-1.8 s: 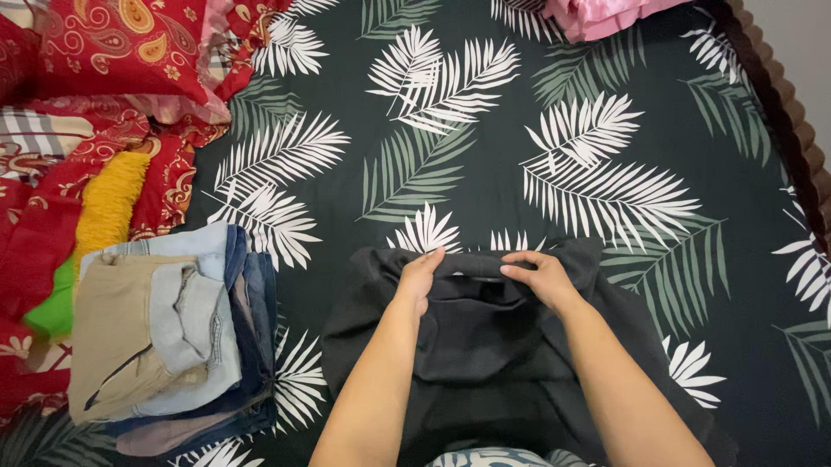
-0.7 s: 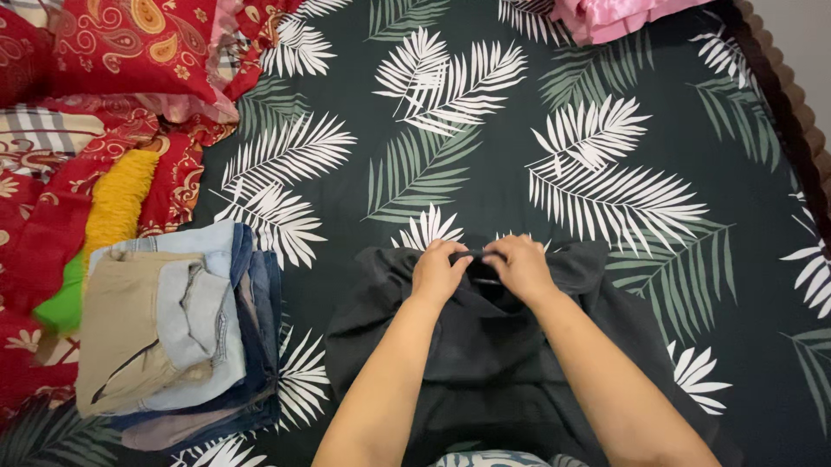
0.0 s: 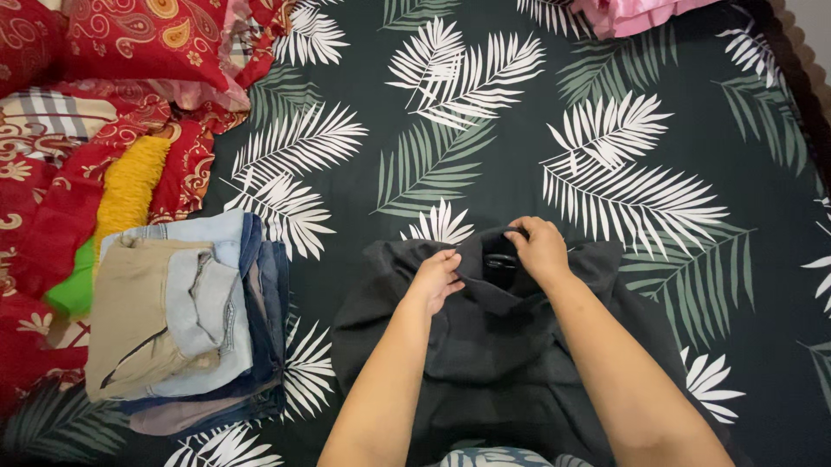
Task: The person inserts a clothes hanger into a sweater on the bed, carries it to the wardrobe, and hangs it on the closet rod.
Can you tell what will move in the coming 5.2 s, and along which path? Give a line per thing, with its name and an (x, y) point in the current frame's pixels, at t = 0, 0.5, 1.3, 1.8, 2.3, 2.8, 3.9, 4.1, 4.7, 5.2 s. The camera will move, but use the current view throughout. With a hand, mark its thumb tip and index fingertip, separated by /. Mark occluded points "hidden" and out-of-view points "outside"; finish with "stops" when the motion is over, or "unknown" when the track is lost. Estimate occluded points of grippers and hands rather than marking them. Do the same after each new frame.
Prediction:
left hand: (459, 255)/(463, 252) (461, 260)/(461, 249) (457, 256)/(453, 240) (457, 264)/(452, 243) (470, 257)/(455, 254) (459, 260)/(454, 249) (465, 276)/(463, 268) (467, 280)/(466, 272) (448, 271)/(446, 247) (466, 290)/(468, 277)
right hand: (508, 234)/(511, 225) (480, 279)/(493, 257) (500, 278)/(499, 269) (484, 277)/(491, 271) (479, 285)/(482, 278) (504, 297)/(499, 285) (509, 294)/(510, 273) (492, 281)/(488, 266) (490, 288)/(488, 286) (528, 290)/(517, 280)

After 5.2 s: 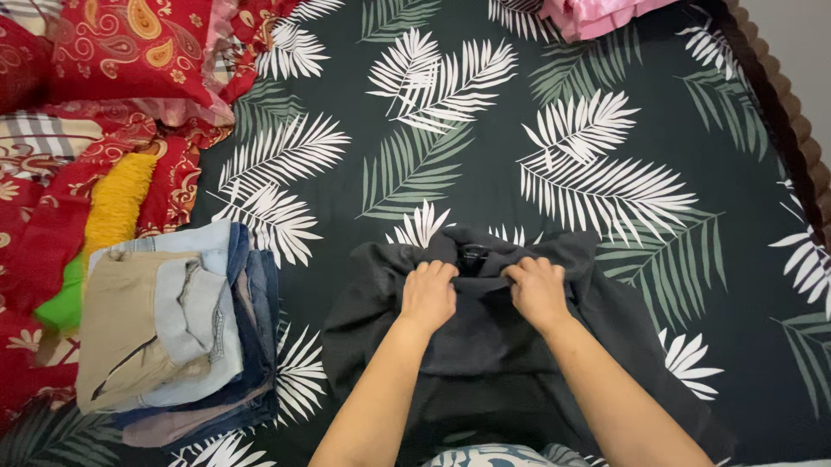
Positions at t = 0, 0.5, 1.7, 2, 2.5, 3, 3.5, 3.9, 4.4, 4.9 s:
left hand: (454, 286)/(456, 273) (463, 292)/(463, 282) (455, 267)/(430, 250) (438, 287)/(426, 260) (427, 290)/(431, 273) (448, 299)/(446, 292) (442, 274)/(450, 278) (443, 276)/(443, 287) (456, 297)/(461, 276) (457, 277)/(452, 274)
right hand: (515, 283)/(504, 274) (513, 257)/(509, 266) (497, 257)/(493, 256) (500, 272)/(505, 258) (517, 293)/(511, 275) (508, 306)/(502, 295) (510, 285)/(499, 286) (510, 281)/(501, 288) (507, 282)/(501, 285) (493, 294)/(489, 269)

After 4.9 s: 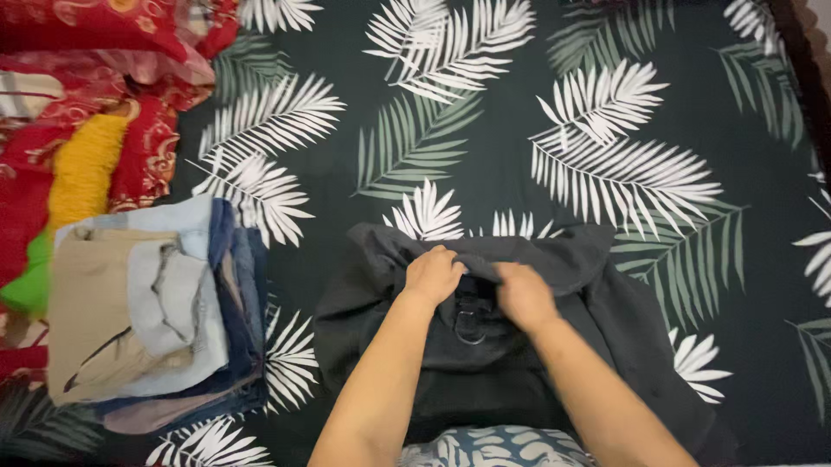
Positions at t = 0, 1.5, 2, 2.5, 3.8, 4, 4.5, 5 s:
black plastic clothes hanger: (473, 304) (473, 304) (473, 304) (477, 242) (482, 199) (480, 203) (476, 220) (476, 254)
left hand: (459, 263)/(453, 259) (450, 257)/(455, 263) (461, 269)/(456, 275) (442, 229)/(451, 229) (444, 225)/(455, 223) (444, 225)/(456, 220) (439, 232)/(433, 215) (437, 241)/(441, 226)
right hand: (497, 284)/(494, 257) (515, 241)/(515, 235) (517, 238)/(520, 231) (508, 256)/(519, 237) (510, 257)/(503, 253) (511, 260)/(500, 258) (507, 276)/(491, 267) (469, 281)/(484, 267)

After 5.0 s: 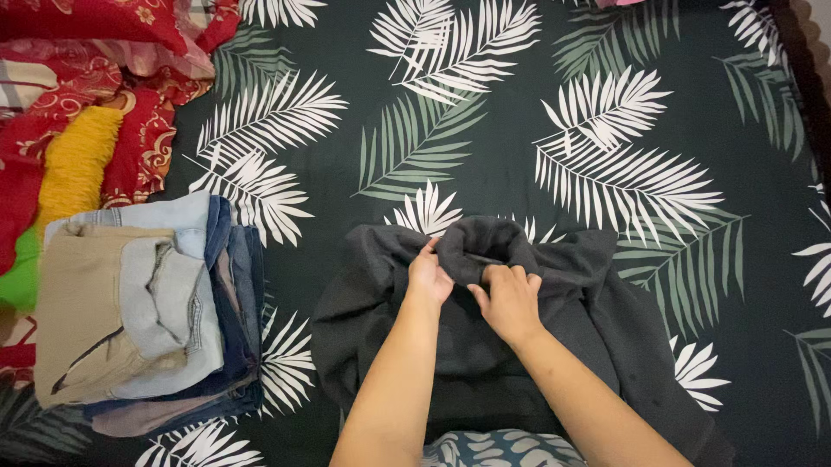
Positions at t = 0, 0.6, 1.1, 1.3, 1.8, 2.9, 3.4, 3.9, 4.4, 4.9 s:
black plastic clothes hanger: (486, 262) (481, 279) (479, 272) (478, 272) (479, 269) (471, 259) (463, 268) (459, 277) (458, 278) (459, 285)
left hand: (436, 249)/(440, 234) (466, 255)/(438, 245) (429, 244)/(428, 234) (424, 243)/(424, 226) (451, 288)/(461, 259) (465, 283)/(462, 270) (486, 302)/(479, 286) (479, 310)/(471, 297) (474, 316)/(473, 292) (467, 313)/(475, 302)
right hand: (469, 290)/(484, 276) (479, 302)/(479, 292) (500, 309)/(487, 297) (501, 300)/(487, 291) (497, 301)/(485, 288) (531, 262)/(527, 262) (494, 263)/(499, 268) (498, 257)/(489, 265) (509, 263)/(492, 260) (501, 271)/(518, 257)

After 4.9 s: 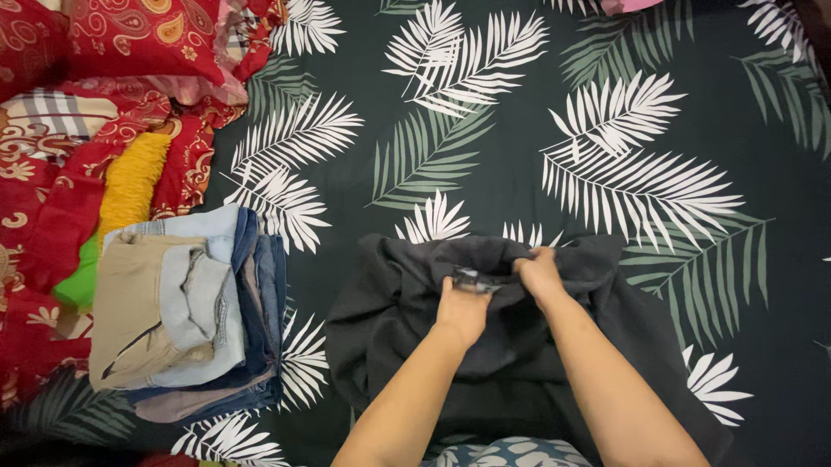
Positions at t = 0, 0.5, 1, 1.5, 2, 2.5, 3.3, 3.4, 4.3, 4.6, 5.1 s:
black turtleneck sweater: (500, 345) (495, 343) (496, 345) (497, 340) (512, 330) (570, 283) (684, 136) (667, 137) (609, 210) (589, 231) (570, 218)
black plastic clothes hanger: (471, 279) (467, 259) (472, 259) (483, 249) (521, 163) outside hidden hidden outside outside outside
left hand: (479, 306)/(487, 295) (473, 294)/(468, 285) (469, 292)/(460, 277) (432, 250)/(432, 248) (464, 178)/(438, 157) outside outside outside outside outside outside
right hand: (513, 266)/(531, 252) (541, 244)/(546, 240) (519, 263)/(516, 241) (500, 260)/(504, 252) (539, 178)/(552, 165) outside unknown

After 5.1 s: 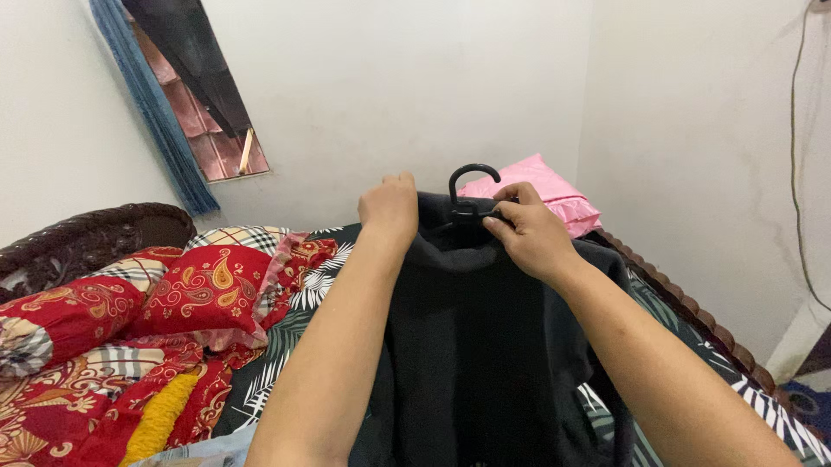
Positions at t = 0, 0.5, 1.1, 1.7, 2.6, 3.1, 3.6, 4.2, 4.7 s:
black turtleneck sweater: (480, 361) (484, 367) (489, 362) (474, 353) (507, 330) (623, 352) outside outside outside
black plastic clothes hanger: (467, 215) (480, 222) (492, 211) (464, 206) (504, 167) (648, 149) outside outside outside
left hand: (405, 203)/(401, 188) (397, 226)/(399, 213) (427, 239)/(425, 224) (420, 217)/(398, 224) (423, 171)/(412, 177) (553, 185)/(546, 154) (704, 202)/(687, 201) outside outside
right hand: (488, 225)/(498, 227) (497, 228)/(505, 227) (511, 214)/(519, 219) (528, 209)/(530, 203) (600, 201)/(610, 207) (789, 199)/(801, 210) outside unknown

